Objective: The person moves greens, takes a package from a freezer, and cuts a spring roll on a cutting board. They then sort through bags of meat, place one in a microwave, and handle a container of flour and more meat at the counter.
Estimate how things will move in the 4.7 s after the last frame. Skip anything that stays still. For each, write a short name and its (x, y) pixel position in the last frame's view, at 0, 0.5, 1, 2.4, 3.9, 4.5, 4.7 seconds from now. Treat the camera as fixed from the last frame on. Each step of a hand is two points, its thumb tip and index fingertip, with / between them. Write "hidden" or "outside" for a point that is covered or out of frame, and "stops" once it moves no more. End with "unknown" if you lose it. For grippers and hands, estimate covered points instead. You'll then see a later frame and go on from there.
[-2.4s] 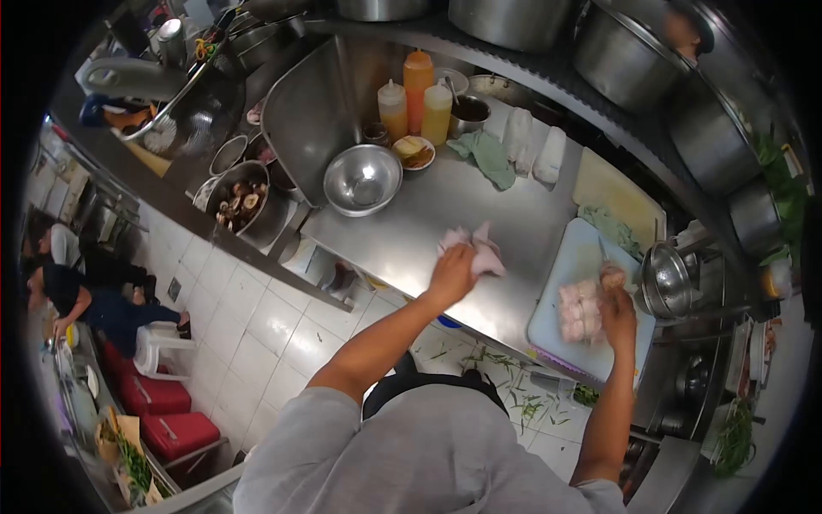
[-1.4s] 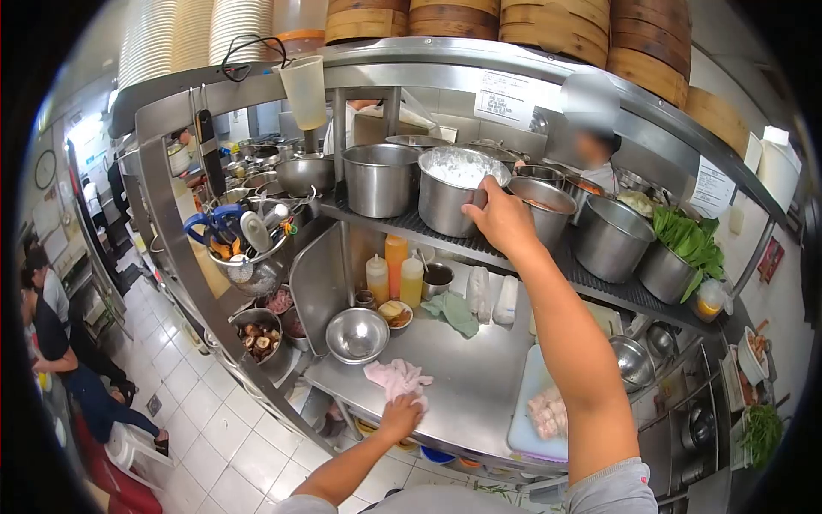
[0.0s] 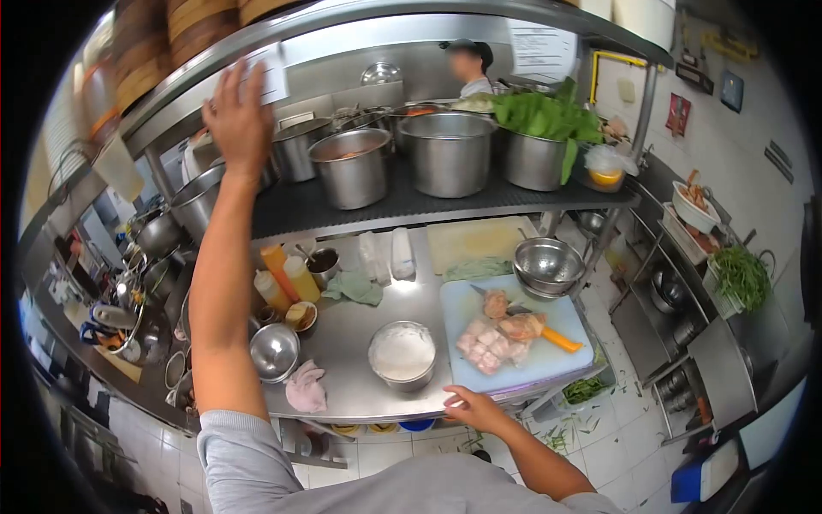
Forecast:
white paper order ticket: (266, 75) (481, 48) hidden hidden hidden hidden hidden
small steel mixing bowl: (272, 351) (272, 351) (272, 351) (276, 347) (229, 332) (352, 305) (352, 317)
left hand: (263, 96)/(262, 60) (460, 79)/(478, 30) (437, 132)/(450, 71) (289, 366)/(285, 368) (214, 343)/(216, 338) (343, 326)/(343, 320) (345, 338)/(347, 332)
right hand: (448, 408)/(446, 384) (502, 400)/(499, 390) (509, 407)/(505, 397) (503, 386)/(502, 374) (507, 384)/(506, 374) (533, 335)/(538, 324) (530, 342)/(534, 315)

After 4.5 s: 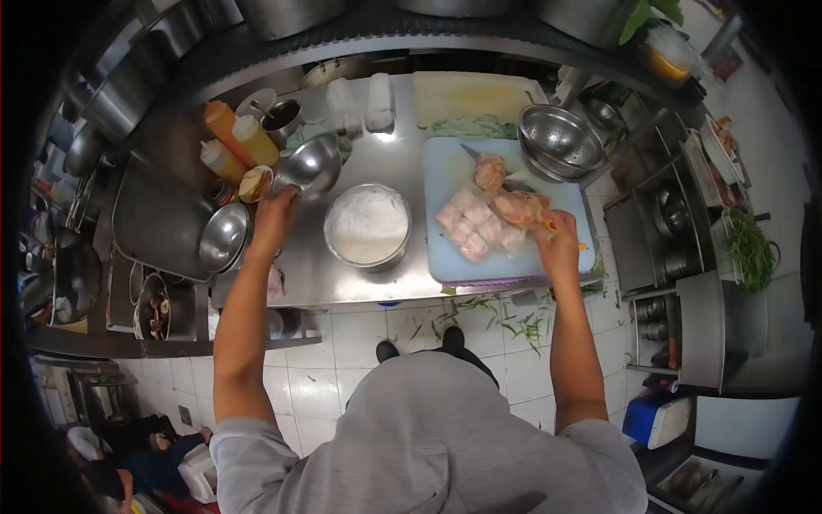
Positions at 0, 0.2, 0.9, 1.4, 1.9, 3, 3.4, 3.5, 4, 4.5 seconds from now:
small steel mixing bowl: (308, 167) (310, 181) (311, 185) (311, 185) (311, 185) (311, 185) hidden hidden hidden hidden
plastic bag of orange meat: (519, 208) (515, 208) (551, 190) (559, 242) (468, 284) (334, 448) (300, 509) outside outside outside
plastic bag of orange meat: (489, 172) (489, 172) (489, 172) (489, 172) (489, 172) (321, 407) outside outside outside outside
left hand: (294, 195)/(295, 187) (300, 209)/(303, 201) (253, 241)/(251, 235) (267, 237)/(269, 237) (343, 299)/(358, 277) (322, 469)/(315, 449) outside/(286, 513) outside outside outside
right hand: (536, 226)/(543, 212) (529, 232)/(540, 200) (557, 204)/(550, 184) (564, 234)/(556, 225) (464, 272)/(466, 253) (341, 405)/(320, 382) (261, 513)/(255, 503) (259, 513)/(256, 505) outside outside

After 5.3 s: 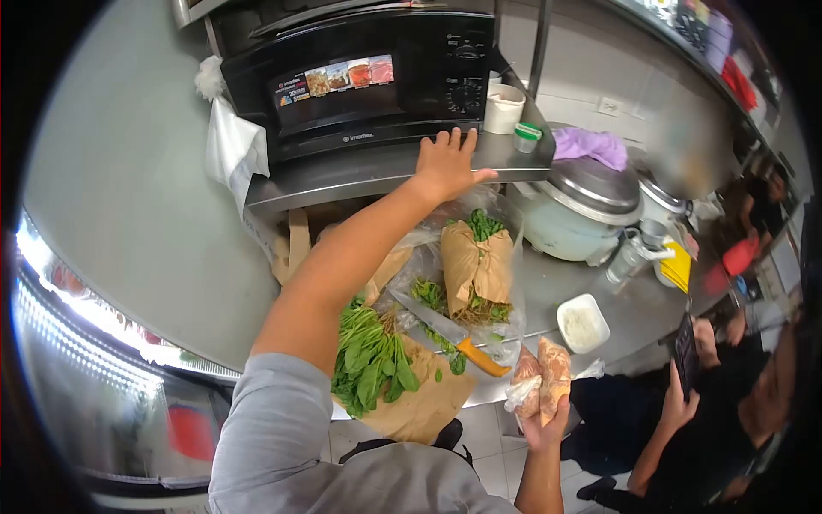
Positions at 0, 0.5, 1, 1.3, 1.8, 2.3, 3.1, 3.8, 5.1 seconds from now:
plastic bag of orange meat: (554, 379) (560, 250) (348, 73) (326, 93) hidden hidden hidden hidden hidden
plastic bag of orange meat: (527, 382) (537, 261) hidden hidden hidden hidden hidden hidden hidden
black microwave door: (340, 85) (337, 94) (220, 195) (244, 177) (325, 108) (336, 82) (334, 86) hidden hidden
left hand: (493, 170)/(470, 127) (449, 179)/(458, 141) (302, 325)/(300, 303) (312, 320)/(314, 301) (413, 229)/(422, 197) (425, 159)/(409, 127) (346, 412)/(337, 399) outside outside
right hand: (568, 395)/(547, 366) (569, 276)/(552, 238) (338, 79)/(356, 62) (324, 102)/(344, 63) (459, 73)/(460, 68) (455, 89)/(469, 105) (459, 87)/(461, 112) outside outside

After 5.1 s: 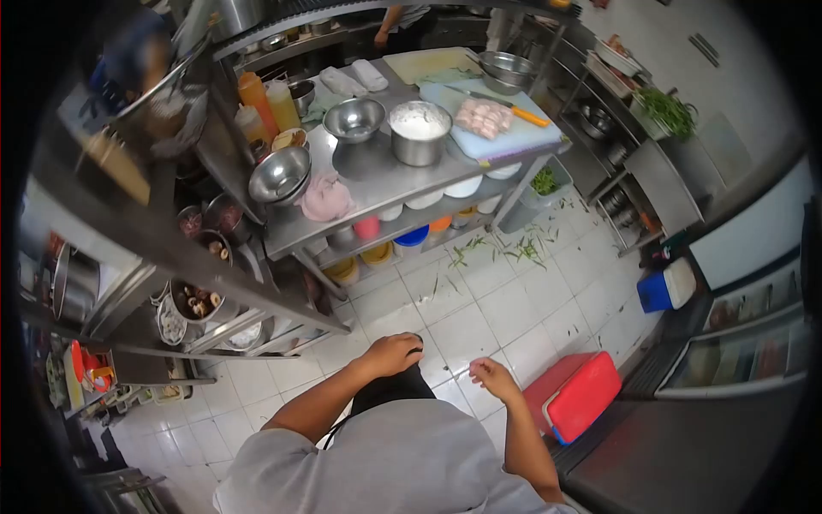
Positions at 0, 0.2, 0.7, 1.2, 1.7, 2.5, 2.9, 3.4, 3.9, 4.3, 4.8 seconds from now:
steel pot of flour: (419, 131) (419, 131) (419, 131) (419, 131) (418, 129) (420, 113) (408, 98) stops
clear pack of pale meat pieces: (479, 120) (479, 120) (479, 120) (479, 120) (479, 120) (479, 120) (479, 120) (477, 124) (466, 130) (447, 144) (408, 162)
left hand: (420, 355)/(419, 347) (450, 287)/(448, 281) (472, 226)/(465, 223) (460, 206)/(452, 204) (425, 224)/(418, 221) (406, 161)/(398, 160) (406, 164)/(395, 164) (411, 213)/(405, 213) (457, 152)/(446, 154) (446, 153)/(430, 150) (412, 169)/(390, 170)
right hand: (474, 363)/(471, 363) (490, 334)/(489, 335) (500, 219)/(497, 222) (480, 121)/(483, 103) (446, 143)/(444, 119) (437, 125)/(445, 113) (434, 105)/(434, 91) (473, 129)/(479, 108) (465, 128)/(468, 114) (456, 131)/(442, 136) (409, 149)/(399, 156)

